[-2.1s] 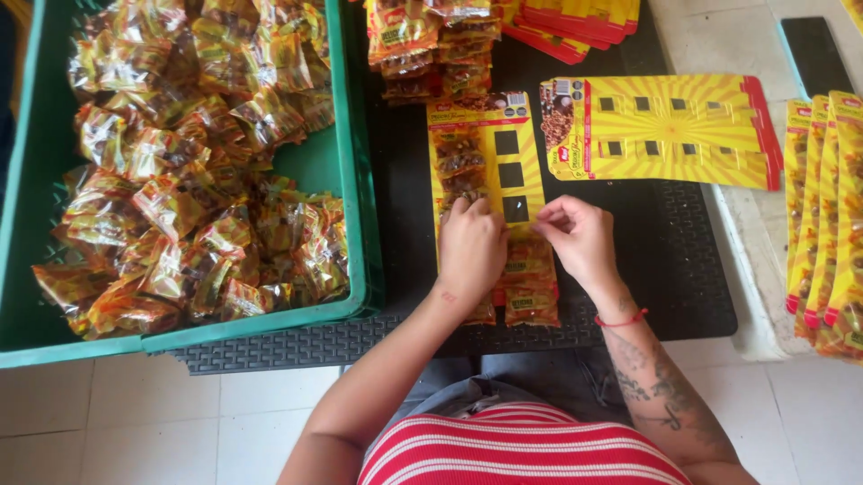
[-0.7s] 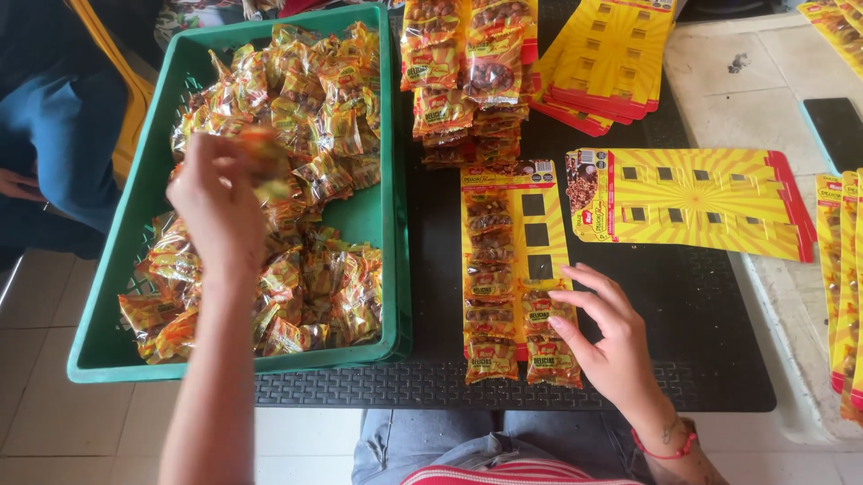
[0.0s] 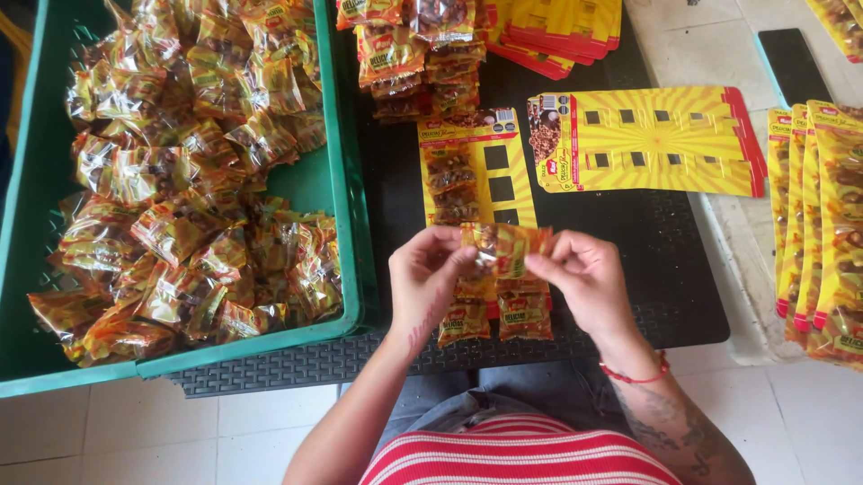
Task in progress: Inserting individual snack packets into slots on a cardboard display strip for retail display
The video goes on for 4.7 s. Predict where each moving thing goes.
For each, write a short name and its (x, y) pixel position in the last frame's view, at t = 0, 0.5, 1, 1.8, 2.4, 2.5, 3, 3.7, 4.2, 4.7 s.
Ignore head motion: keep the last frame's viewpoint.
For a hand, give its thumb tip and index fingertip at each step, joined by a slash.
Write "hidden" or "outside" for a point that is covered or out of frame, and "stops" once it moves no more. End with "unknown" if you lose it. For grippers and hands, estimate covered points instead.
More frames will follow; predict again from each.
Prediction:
orange snack packet: (504, 252) (515, 267) (511, 224) (503, 231) stops
orange snack packet: hidden hidden hidden (198, 149) (469, 252) (472, 246) (484, 267) (492, 254) (499, 200) (501, 198)
left hand: (489, 254)/(480, 245) (510, 268)/(508, 231) (484, 205)/(497, 185) (202, 179)/(205, 170) (460, 258)/(437, 244) (455, 244)/(437, 242) (488, 279)/(450, 214) (481, 263)/(461, 227) (292, 260)/(270, 236) (235, 226)/(194, 211)
right hand: (528, 261)/(545, 272) (525, 271)/(526, 271) (520, 202)/(518, 198) (488, 259)/(491, 225) (465, 261)/(461, 241) (479, 247)/(473, 232) (496, 267)/(492, 259) (502, 234)/(536, 218) (493, 182)/(488, 168) (478, 238)/(488, 195)

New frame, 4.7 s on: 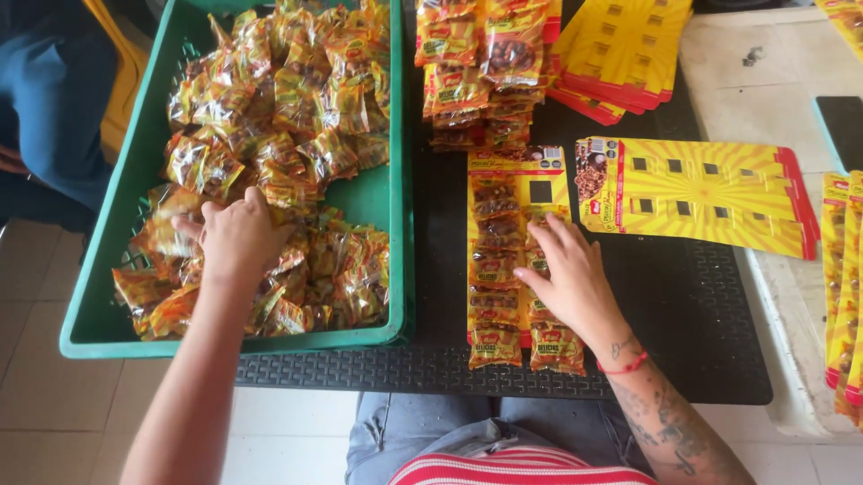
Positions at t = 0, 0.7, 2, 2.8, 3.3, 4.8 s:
yellow display card with snack packets: (522, 249) (522, 249) (522, 249) (520, 249) (532, 256) outside
stack of empty yellow display cards: (694, 193) (694, 193) (694, 193) (694, 193) (694, 193) (626, 191)
orange snack packet: (552, 305) (552, 305) (552, 305) (548, 304) (544, 328) hidden
orange snack packet: (546, 262) (546, 262) (546, 262) (549, 264) (552, 287) hidden
orange snack packet: (545, 232) (545, 232) (545, 232) (546, 232) (553, 250) hidden
orange snack packet: hidden (498, 289) (541, 198) (542, 197) (556, 206) hidden
left hand: (292, 230)/(259, 212) (522, 307)/(503, 286) (513, 348)/(503, 322) (526, 372)/(538, 322) (524, 394)/(526, 331) (493, 297)/(491, 267)
right hand: (518, 267)/(530, 227) (527, 302)/(517, 290) (535, 171)/(532, 167) (561, 125)/(572, 143) (554, 281)/(565, 248) (709, 261)/(676, 256)

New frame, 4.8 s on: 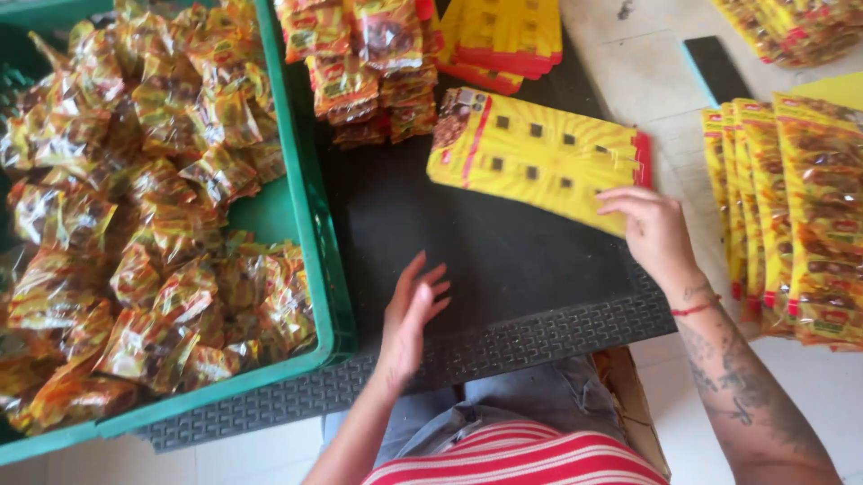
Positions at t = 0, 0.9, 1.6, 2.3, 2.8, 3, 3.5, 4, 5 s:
stack of empty yellow display cards: (539, 156) (531, 186) (532, 260) (565, 270) (583, 367) (584, 370) (655, 162) (570, 185) (570, 185)
single yellow slotted display card: hidden hidden (532, 247) (575, 156) (601, 102) (506, 197) (458, 230) (437, 231) (437, 231)
left hand: (432, 289)/(426, 258) (417, 246)/(405, 224) (414, 244)/(387, 219) (436, 270)/(430, 265) (486, 344)/(497, 345) (493, 343)/(482, 352) (467, 297)/(454, 249) (498, 324)/(464, 266) (409, 308)/(438, 282)
right hand: (624, 209)/(595, 210) (413, 187)/(436, 158) (441, 208)/(455, 198) unknown

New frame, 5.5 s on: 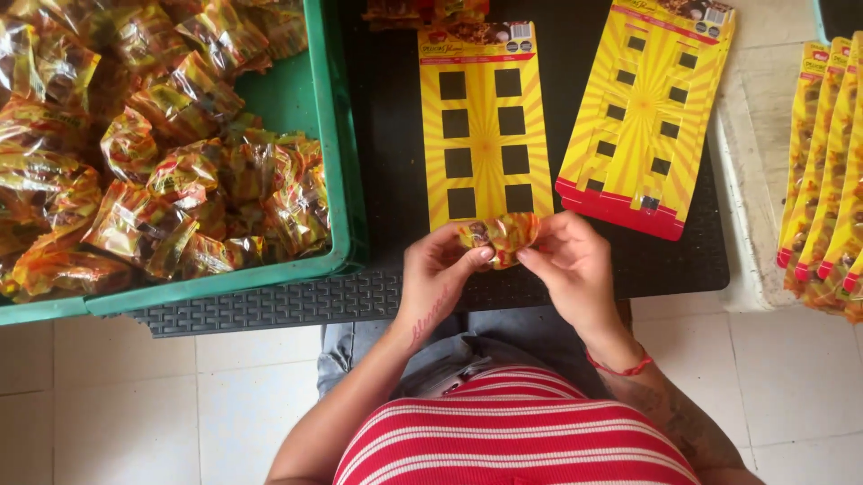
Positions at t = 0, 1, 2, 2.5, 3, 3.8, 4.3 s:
orange snack packet: (499, 238) (460, 264) (464, 272) stops
orange snack packet: hidden hidden (472, 219) (469, 248) (460, 211) (460, 227) (460, 227)
orange snack packet: hidden hidden hidden hidden hidden (263, 35) (497, 187)
left hand: (494, 247)/(485, 233) (450, 257)/(456, 248) (468, 240)/(448, 213) (466, 220)/(476, 221) (443, 188)/(453, 182) (256, 0)/outside (470, 184)/(463, 172)
right hand: (519, 253)/(536, 229) (459, 249)/(449, 224) (504, 206)/(505, 215) (480, 229)/(478, 211) (477, 189)/(470, 170) (450, 219)/(449, 175) (504, 213)/(516, 200)

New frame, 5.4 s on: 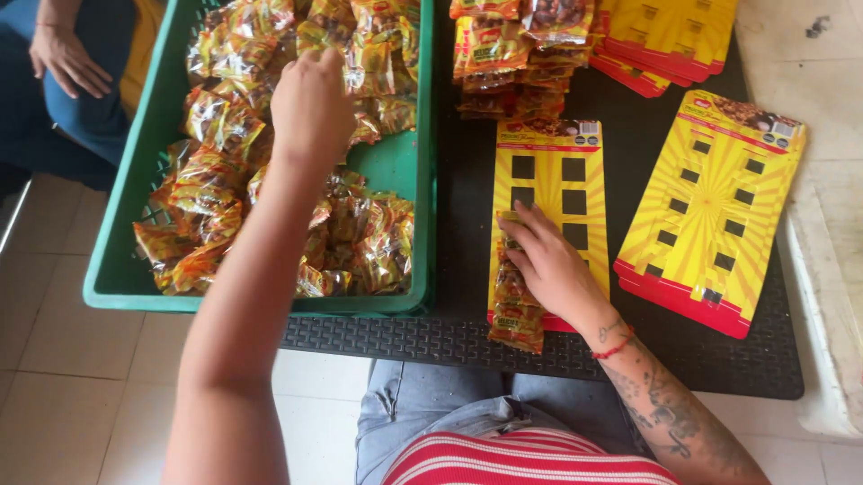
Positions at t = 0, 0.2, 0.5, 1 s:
orange snack packet: hidden (306, 96) (316, 47) (547, 238)
left hand: (321, 102)/(339, 84) (308, 116)/(301, 88) (326, 64)/(314, 34) (523, 239)/(532, 219)
right hand: (511, 252)/(500, 222) (523, 264)/(514, 236) (550, 254)/(547, 233) (561, 258)/(558, 241)

